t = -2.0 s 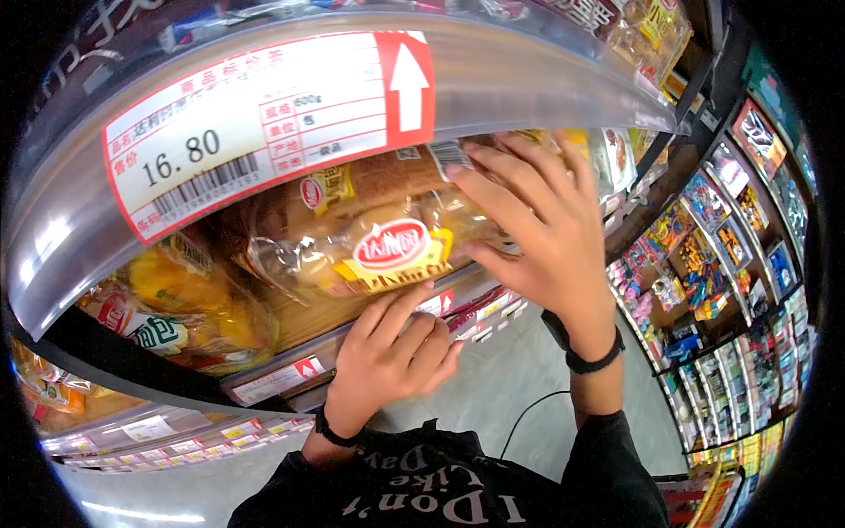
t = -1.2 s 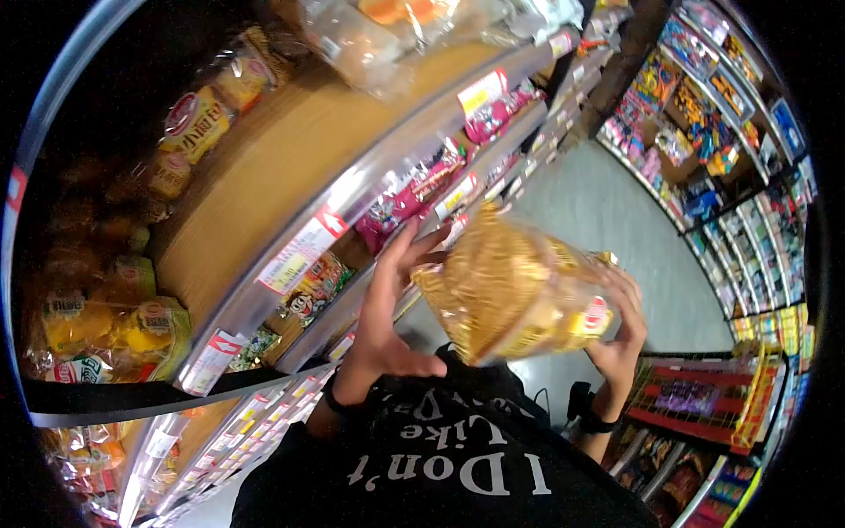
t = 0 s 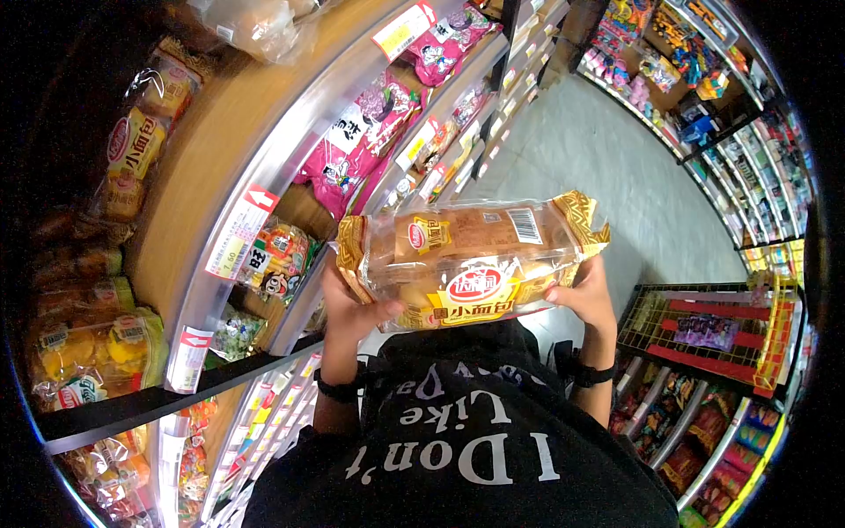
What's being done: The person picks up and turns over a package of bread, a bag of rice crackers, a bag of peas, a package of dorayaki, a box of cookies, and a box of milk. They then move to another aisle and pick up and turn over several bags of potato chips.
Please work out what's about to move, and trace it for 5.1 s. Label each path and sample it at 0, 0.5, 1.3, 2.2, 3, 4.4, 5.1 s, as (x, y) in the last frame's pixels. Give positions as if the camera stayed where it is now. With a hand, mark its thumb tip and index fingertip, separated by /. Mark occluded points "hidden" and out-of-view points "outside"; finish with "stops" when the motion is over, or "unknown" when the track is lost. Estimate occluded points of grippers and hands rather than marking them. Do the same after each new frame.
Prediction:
clear and gold package of mini bread: (470, 263) (470, 254) (467, 250) (459, 248) (462, 248) (448, 252) (447, 251)
left hand: (400, 303)/(361, 227) (398, 304)/(352, 223) (403, 308)/(359, 221) (398, 305)/(349, 220) (395, 297)/(351, 222) (388, 261)/(366, 217) (389, 260)/(368, 217)
right hand: (541, 289)/(556, 227) (536, 282)/(554, 224) (530, 282)/(549, 232) (524, 277)/(542, 229) (525, 276)/(541, 229) (516, 258)/(527, 224) (514, 256)/(526, 224)

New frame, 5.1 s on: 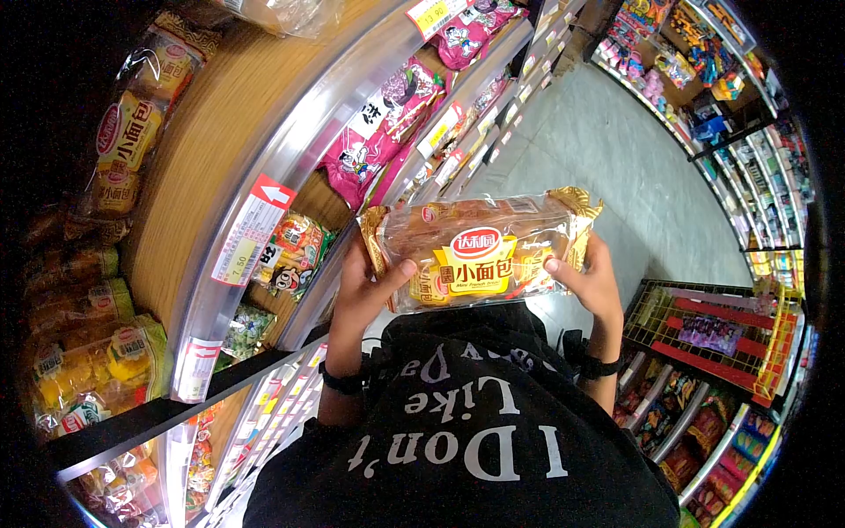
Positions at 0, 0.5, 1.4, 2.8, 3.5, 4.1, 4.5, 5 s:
clear and gold package of mini bread: (475, 251) (476, 250) (507, 260) (501, 248) (487, 247) (481, 244) (486, 237) (505, 223)
left hand: (414, 260)/(390, 210) (415, 259)/(391, 209) (436, 289)/(402, 223) (404, 264)/(378, 247) (400, 263)/(371, 233) (397, 267)/(345, 232) (398, 285)/(346, 248) (395, 307)/(343, 261)
right hand: (544, 259)/(556, 225) (545, 260)/(555, 224) (568, 269)/(592, 197) (573, 244)/(607, 195) (567, 244)/(598, 196) (571, 232)/(593, 186) (574, 252)/(586, 220) (586, 233)/(611, 195)

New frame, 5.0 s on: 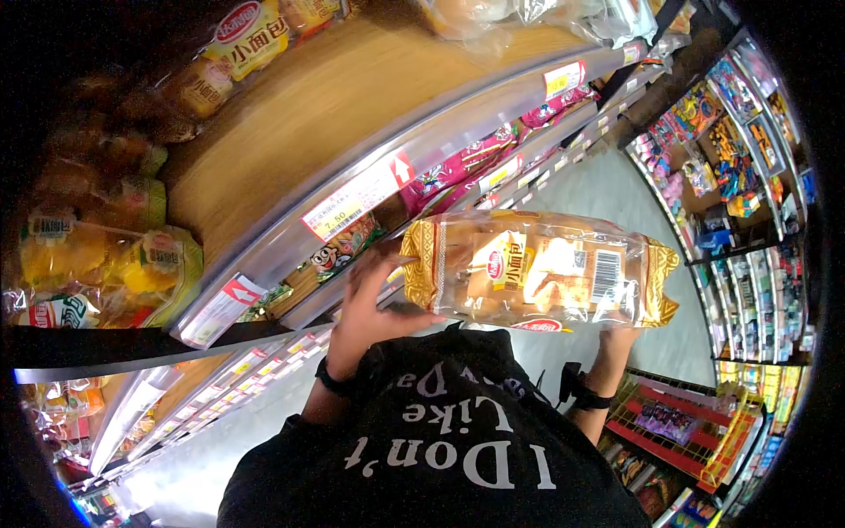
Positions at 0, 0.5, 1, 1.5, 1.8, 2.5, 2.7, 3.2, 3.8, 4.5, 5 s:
clear and gold package of mini bread: (539, 271) (583, 190) (339, 69) (247, 87) (259, 96) stops
orange and green bag of rice crackers: (346, 244) (346, 244) (346, 244) (346, 244) (346, 244) (346, 244) (333, 253) (401, 230) (521, 257) (525, 250) (491, 259)
left hand: (438, 313)/(407, 256) (417, 313)/(375, 236) (388, 304)/(358, 244) (370, 288)/(344, 247) (374, 271)/(364, 251) (330, 241)/(303, 235) (314, 244)/(285, 239) (373, 249)/(336, 226) (469, 281)/(458, 238) (471, 283)/(464, 236) (455, 294)/(468, 251)
right hand: (599, 297)/(626, 272) (677, 234)/(675, 218) (516, 32)/(525, 17) (353, 20)/outside (383, 152)/(387, 91) (471, 245)/(473, 212) (507, 254)/(512, 229) (527, 272)/(529, 257) (529, 280)/(523, 271) (531, 273)/(531, 271) (507, 298)/(509, 273)

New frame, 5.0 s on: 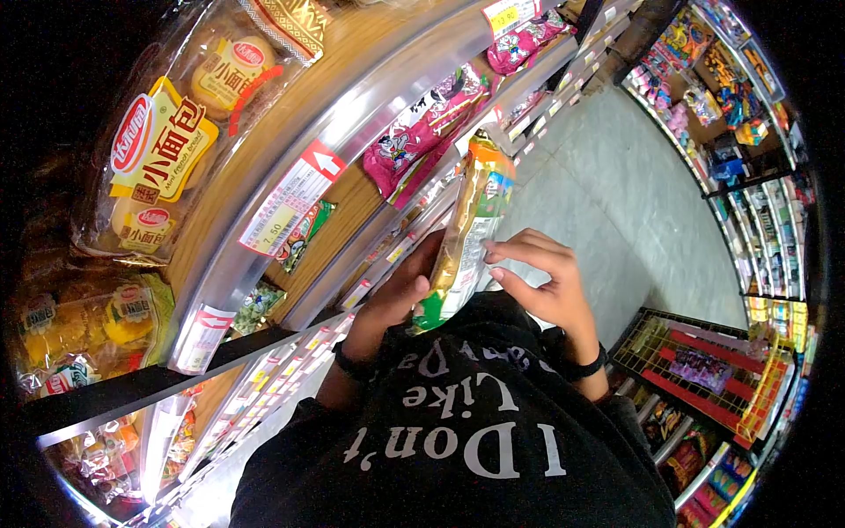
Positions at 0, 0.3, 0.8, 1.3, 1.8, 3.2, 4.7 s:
orange and green bag of rice crackers: (469, 231) (456, 239) (462, 254) (462, 260) (476, 238) (319, 220) (288, 273)
left hand: (429, 279)/(448, 224) (353, 269)/(403, 250) (355, 266)/(403, 257) (374, 271)/(412, 264) (475, 292)/(451, 224) (298, 230)/(278, 226) (265, 384)/(260, 381)
right hand: (495, 272)/(492, 244) (515, 245)/(527, 226) (513, 264)/(506, 249) (515, 264)/(505, 256) (515, 255)/(510, 226) (508, 289)/(514, 264) (253, 307)/(249, 280)

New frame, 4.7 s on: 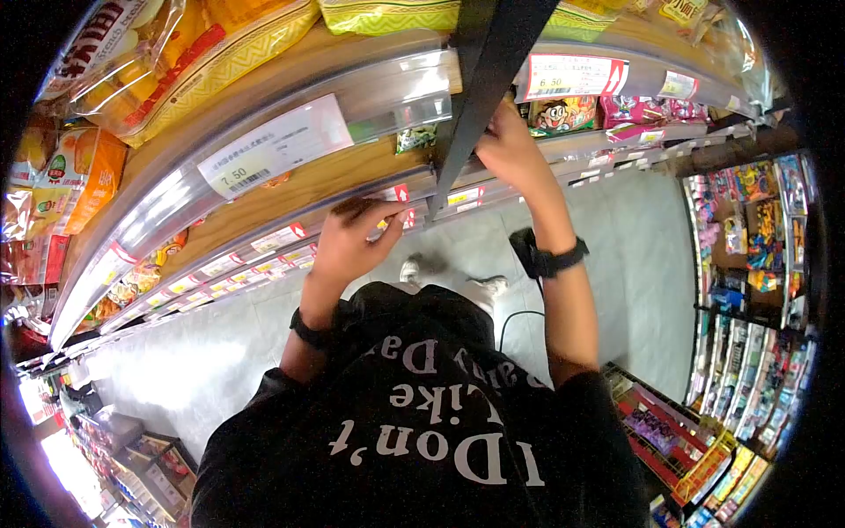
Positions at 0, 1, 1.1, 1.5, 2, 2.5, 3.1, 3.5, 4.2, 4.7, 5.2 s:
white and green bag of peas: (491, 121) (517, 243) (506, 255) (506, 274) (502, 271) (493, 266) (513, 251) (508, 252) (518, 246) (464, 273) (458, 288)
left hand: (400, 215)/(400, 206) (471, 279)/(471, 244) (476, 297)/(476, 260) (475, 297)/(483, 279) (469, 288)/(475, 273) (465, 270)/(473, 265) (469, 281)/(459, 272) (463, 284)/(469, 270) (469, 299)/(479, 233) (420, 268)/(467, 274) (420, 280)/(465, 293)
right hand: (459, 118)/(465, 93) (523, 277)/(545, 259) (514, 287)/(539, 265) (505, 321)/(510, 295) (494, 306)/(493, 295) (482, 311)/(490, 286) (497, 292)/(503, 282) (493, 297)/(500, 282) (506, 287)/(513, 281) (501, 298)/(515, 311) (502, 289)/(514, 305)

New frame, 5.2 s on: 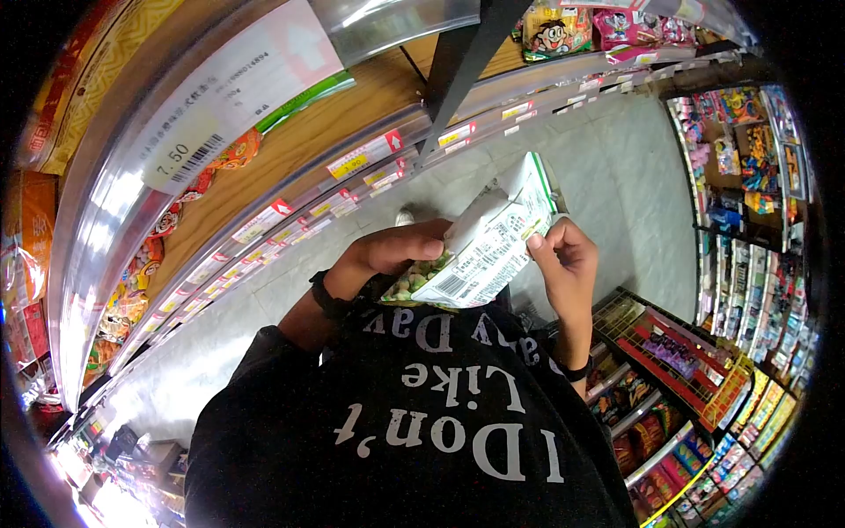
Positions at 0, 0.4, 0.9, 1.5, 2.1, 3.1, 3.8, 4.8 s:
white and green bag of peas: (486, 240) (524, 214) (517, 241) (519, 250) (518, 250) (542, 217) (581, 94) hidden
left hand: (441, 239)/(488, 242) (496, 273)/(481, 161) (487, 291)/(500, 170) (483, 293)/(504, 197) (476, 298)/(495, 208) (493, 262)/(475, 170) (446, 215)/(434, 171) (428, 243)/(421, 212)
right hand: (529, 233)/(543, 248) (544, 255)/(549, 214) (573, 260)/(564, 215) (555, 240)/(557, 229) (558, 235)/(568, 225) (575, 238)/(569, 209) (572, 117)/(601, 95) (545, 98)/(542, 90)

